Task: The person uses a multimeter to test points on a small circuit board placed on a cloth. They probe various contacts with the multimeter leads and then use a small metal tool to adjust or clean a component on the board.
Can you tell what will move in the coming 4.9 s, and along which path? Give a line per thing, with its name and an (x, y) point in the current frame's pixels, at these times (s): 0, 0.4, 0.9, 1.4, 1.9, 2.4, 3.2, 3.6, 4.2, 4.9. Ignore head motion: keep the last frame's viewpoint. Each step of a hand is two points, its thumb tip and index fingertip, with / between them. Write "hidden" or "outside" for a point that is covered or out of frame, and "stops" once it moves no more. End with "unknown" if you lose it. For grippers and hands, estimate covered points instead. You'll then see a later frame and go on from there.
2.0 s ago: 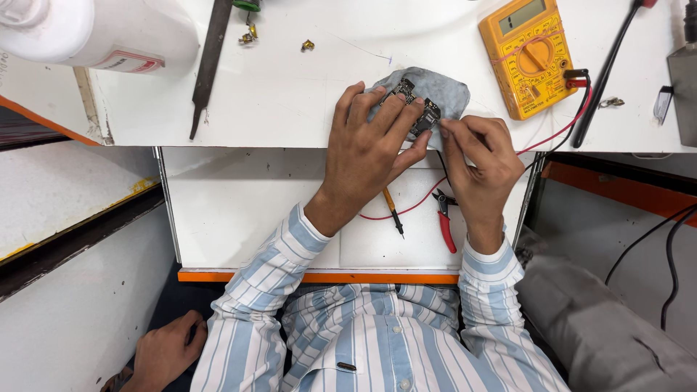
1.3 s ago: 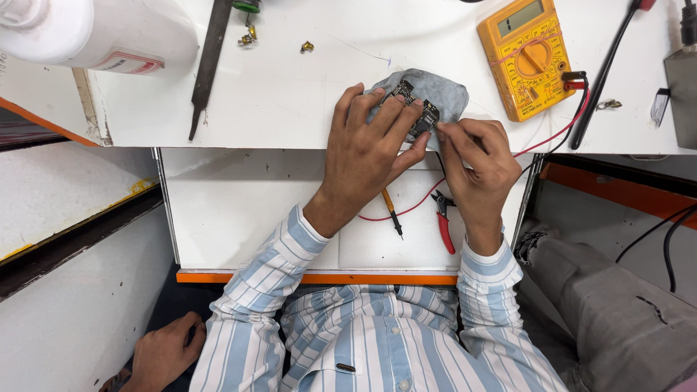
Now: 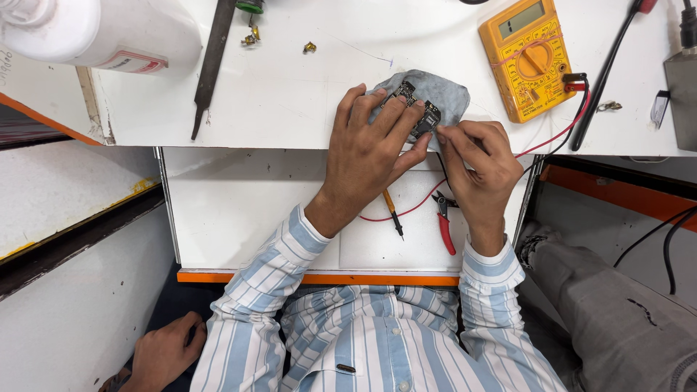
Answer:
grey-blue cloth: (427, 102) (427, 103) (426, 102) (427, 102) (427, 102) (427, 102) (427, 101) (428, 101) (428, 100) (416, 114)
small metal scalpel blade: (435, 127) (436, 126) (435, 126) (436, 125) (439, 123) (438, 123) (436, 124) (437, 124) (441, 120) (477, 111)
left hand: (429, 139)/(418, 105) (428, 139)/(418, 104) (428, 138)/(419, 104) (427, 137)/(417, 104) (430, 138)/(419, 104) (429, 137)/(418, 103) (429, 137)/(418, 104) (429, 137)/(418, 102) (428, 136)/(419, 103) (405, 149)/(416, 105)
right hand: (442, 136)/(443, 124) (443, 134)/(444, 122) (443, 133)/(445, 121) (442, 134)/(444, 121) (446, 132)/(447, 118) (445, 131)/(447, 119) (443, 134)/(444, 121) (446, 130)/(448, 118) (449, 128)/(450, 115) (479, 124)/(487, 113)

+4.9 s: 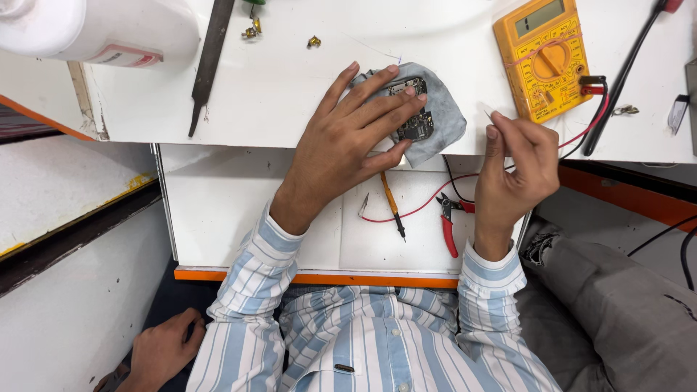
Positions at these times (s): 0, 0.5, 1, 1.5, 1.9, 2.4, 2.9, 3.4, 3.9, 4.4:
small metal scalpel blade: (487, 111) (499, 107) (499, 107) (499, 107) (499, 107) (499, 107) (499, 107) (496, 111) (449, 153) (413, 185)
black brush with red bristles: (624, 78) (624, 78) (685, 63) (440, 164) (436, 174) (428, 171) (622, 68) (611, 86) stops
left hand: (409, 147)/(422, 103) (410, 148)/(419, 102) (408, 134)/(418, 91) (411, 133)/(421, 87) (408, 130)/(422, 88) (405, 133)/(422, 88) (407, 135)/(421, 93) (406, 136)/(421, 93) (411, 130)/(419, 93) (406, 110)/(425, 78)
right hand: (486, 124)/(495, 113) (545, 114)/(560, 111) (642, 95)/(643, 100) (435, 171)/(435, 135) (439, 175)/(438, 139) (434, 172)/(430, 141) (613, 89)/(632, 61) (466, 146)/(486, 121) (454, 173)/(463, 164) (422, 186)/(421, 175)

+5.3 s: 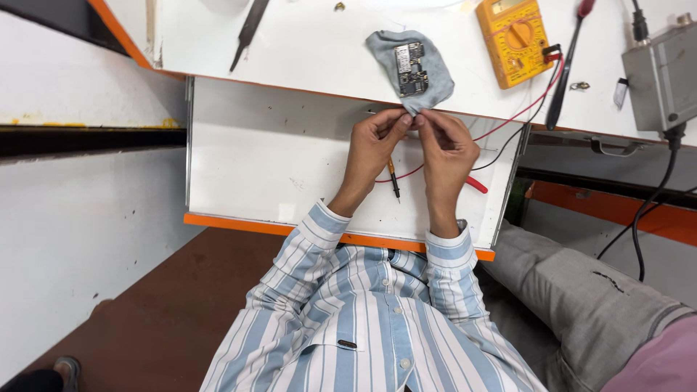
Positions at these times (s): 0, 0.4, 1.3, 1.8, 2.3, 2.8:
small black circuit board: (411, 69) (411, 69) (411, 69) (409, 75) (407, 83) (409, 85)
grey-blue cloth: (414, 71) (414, 71) (414, 71) (418, 77) (416, 83) (417, 85)
small metal scalpel blade: (415, 117) (413, 118) (419, 101) (423, 90) (418, 101) (420, 104)
left hand: (410, 117)/(417, 110) (407, 118)/(413, 114) (391, 131)/(387, 142) (404, 102)/(408, 68) (408, 119)/(417, 76) (410, 122)/(421, 79)
right hand: (421, 120)/(426, 111) (416, 123)/(419, 114) (448, 146)/(452, 133) (431, 104)/(430, 87) (429, 115)/(427, 98) (430, 117)/(427, 101)

